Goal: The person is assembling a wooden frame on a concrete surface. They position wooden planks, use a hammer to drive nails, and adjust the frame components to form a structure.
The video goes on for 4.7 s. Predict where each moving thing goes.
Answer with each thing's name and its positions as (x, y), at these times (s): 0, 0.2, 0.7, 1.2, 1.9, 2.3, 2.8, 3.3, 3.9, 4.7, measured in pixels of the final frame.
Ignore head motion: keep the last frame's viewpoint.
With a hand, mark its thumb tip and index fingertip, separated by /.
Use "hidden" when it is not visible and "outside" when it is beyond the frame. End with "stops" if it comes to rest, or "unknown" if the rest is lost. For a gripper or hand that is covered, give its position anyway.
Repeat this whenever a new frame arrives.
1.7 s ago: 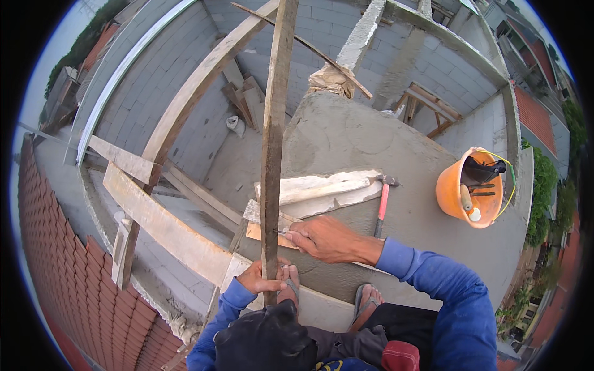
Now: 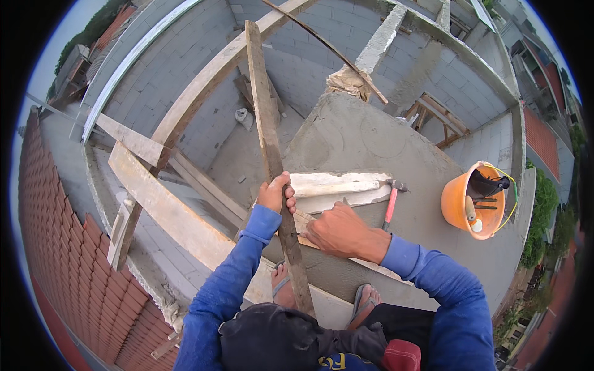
long dark wooden slat: (271, 158) (268, 147) (272, 145) (278, 152) (273, 168) (264, 160) (257, 122) (227, 97) (238, 89) (257, 91)
metal nail: (299, 234) (294, 215) hidden hidden (278, 241) (279, 232) (289, 195) (303, 194) (310, 199) (307, 207)
left hand: (288, 172)/(287, 184) (283, 156)/(282, 170) (286, 155)/(285, 163) (287, 177)/(278, 189) (286, 186)/(280, 192) (280, 182)/(273, 188) (279, 135)/(271, 140) (247, 85)/(254, 94) (252, 89)/(270, 109) (268, 87)/(284, 115)
right hand: (305, 238)/(322, 234) (301, 212)/(316, 217) (273, 242)/(292, 222) (269, 255)/(290, 238) (290, 243)/(299, 244) (292, 235)/(302, 235) (302, 189)/(314, 205) (310, 195)/(316, 199) (318, 200)/(336, 209) (318, 208)/(337, 214)

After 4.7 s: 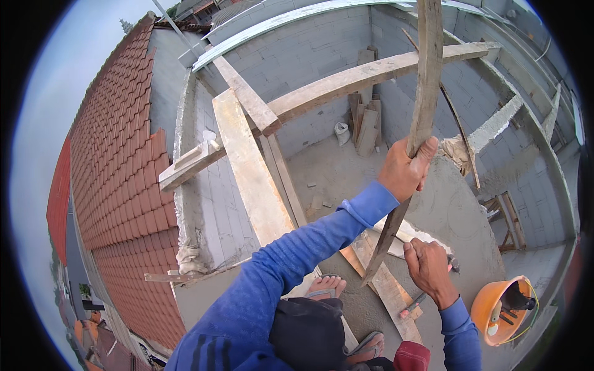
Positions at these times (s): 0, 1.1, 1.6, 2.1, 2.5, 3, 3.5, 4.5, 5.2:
long dark wooden slat: (420, 130) (282, 141) (294, 149) (291, 116) (297, 119) (197, 143) (202, 141) (186, 139) (200, 177)
metal nail: (398, 238) (316, 235) (323, 239) (319, 225) (322, 217) (287, 221) (281, 217) (259, 212) (285, 234)
left hand: (435, 134)/(427, 158) (286, 153)/(305, 153) (305, 163)/(316, 162) (301, 133)/(314, 144) (302, 129)/(311, 141) (209, 143)/(226, 148) (206, 142)/(223, 141) (194, 140)/(210, 139) (205, 174)/(226, 163)
right hand: (408, 243)/(417, 256) (327, 244)/(333, 247) (335, 252)/(344, 252) (326, 236)/(336, 232) (356, 243)/(365, 227) (508, 318)/(505, 315) (516, 330)/(515, 329) (506, 322)/(512, 310) (508, 318)/(514, 308)

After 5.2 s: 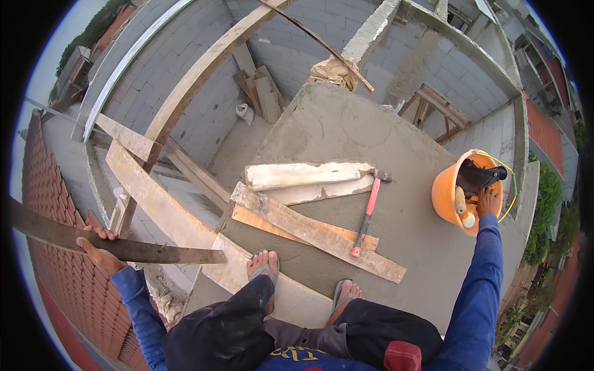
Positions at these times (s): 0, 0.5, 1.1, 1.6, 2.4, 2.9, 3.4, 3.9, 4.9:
long dark wooden slat: (79, 241) (82, 232) (78, 229) (80, 234) (81, 227) (89, 226) (97, 218) (275, 132) (205, 124)
metal nail: (162, 249) (164, 247) (136, 252) (171, 246) (223, 233) (395, 185) (478, 177) (291, 187) (232, 110)
dark metal pincers: (472, 199) (497, 208) (210, 253) (179, 256) (237, 233) (398, 209) (481, 210) (318, 215) (498, 189)
left hand: (76, 238)/(92, 219) (78, 238)/(94, 219) (79, 247)/(103, 215) (81, 260)/(106, 220) (73, 239)/(90, 210) (77, 232)/(90, 209) (91, 208)/(100, 191) (264, 181)/(276, 176) (208, 86)/(230, 93)
right hand: (481, 200)/(483, 188) (500, 223)/(503, 224) (267, 267)/(259, 251) (211, 270)/(202, 259) (280, 240)/(259, 222) (406, 234)/(408, 214) (472, 237)/(480, 216) (334, 240)/(330, 211) (496, 200)/(500, 186)

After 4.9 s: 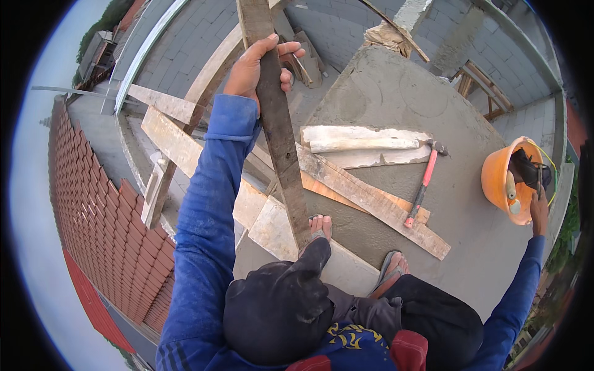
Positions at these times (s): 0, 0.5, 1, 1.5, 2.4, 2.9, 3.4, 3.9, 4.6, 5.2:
long dark wooden slat: (269, 79) (271, 90) (318, 102) (290, 117) (293, 136) (298, 142) (307, 123) (301, 128) (296, 135) (248, 130)
metal nail: (301, 65) (297, 62) (337, 82) (365, 127) (346, 172) (346, 192) (340, 208) (345, 192) (345, 192) (327, 175)
dark metal pincers: (540, 181) (531, 172) (525, 180) stops
left hand: (274, 37)/(296, 47) (264, 37)/(288, 43) (306, 57)/(332, 60) (278, 86)/(302, 88) (269, 98)/(295, 100) (278, 103)/(299, 112) (314, 108)/(339, 121) (280, 85)/(316, 100) (280, 110)/(314, 120) (216, 90)/(254, 95)
right hand: (536, 191)/(541, 178) (524, 184)/(530, 174) (344, 105)/(349, 104) (375, 138)/(370, 136) (359, 171)/(357, 170) (360, 192)/(357, 186) (343, 204)/(350, 215) (360, 202)/(364, 195) (353, 203)/(356, 199) (397, 148)/(403, 136)

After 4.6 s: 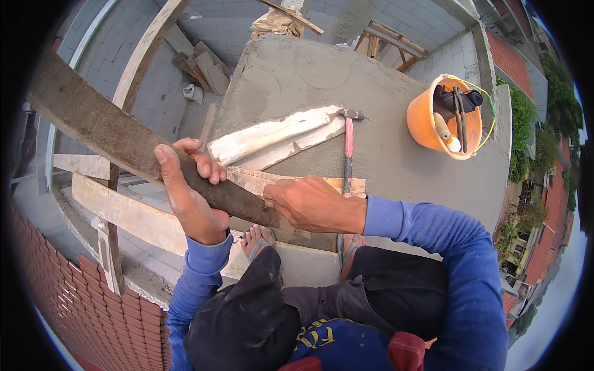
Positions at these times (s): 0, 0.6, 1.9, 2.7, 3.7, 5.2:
long dark wooden slat: (181, 167) (141, 178) (122, 212) (132, 190) (108, 217) (151, 216)
metal nail: (264, 198) (231, 193) (180, 208) hidden (152, 209) (194, 212)
pale weathered plank: (297, 188) (297, 188) (307, 207) (470, 229) (451, 188) (451, 171)
red-handled hammer: (349, 150) (349, 150) (349, 150) (349, 150) (349, 150) (485, 138)
left hand: (155, 151)/(197, 143) (98, 154)/(136, 140) (72, 194)/(94, 179) (81, 157)/(103, 149) (52, 191)/(74, 181) (106, 194)/(125, 188)
right hand: (275, 206)/(277, 200) (302, 134)/(310, 118) (327, 231)/(321, 196) (461, 232)/(464, 231) (441, 194)/(455, 199) (486, 173)/(487, 165)

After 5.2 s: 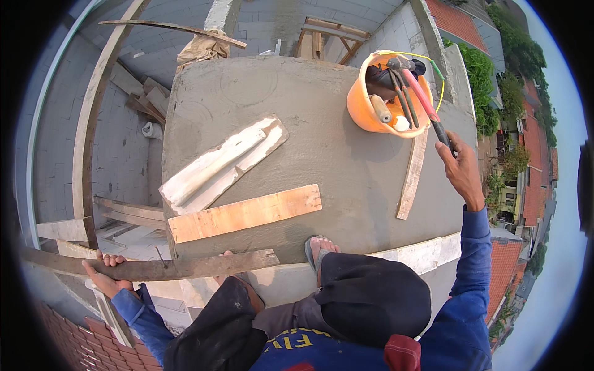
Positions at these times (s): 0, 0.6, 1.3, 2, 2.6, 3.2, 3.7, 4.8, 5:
long dark wooden slat: (125, 270) (124, 278) (134, 311) (136, 305) (136, 304) (134, 319) (129, 293) (127, 196) (116, 185)
metal nail: (161, 257) (154, 255) (151, 286) (156, 281) (159, 282) (156, 299) (155, 272) hidden hidden
red-handled hammer: (427, 107) (318, 87) (298, 82) (307, 87) stops
white wooden plastering float: (225, 164) (225, 164) (225, 164) (227, 149) (252, 161) (243, 110) (279, 144) (430, 301) (394, 315)
left hand: (83, 260)/(97, 250) (85, 278)/(96, 267) (97, 316)/(106, 305) (97, 306)/(107, 296) (97, 303)/(108, 294) (96, 317)/(106, 307) (92, 291)/(102, 281) (66, 207)/(87, 196) (60, 191)/(84, 183)
right hand: (438, 143)/(439, 134) (329, 109)/(334, 103) (289, 103)/(291, 84) (217, 158)/(216, 143) (242, 172)/(256, 157) (223, 105)/(241, 101) (268, 155)/(282, 142) (426, 308)/(423, 305) (390, 320)/(388, 319)

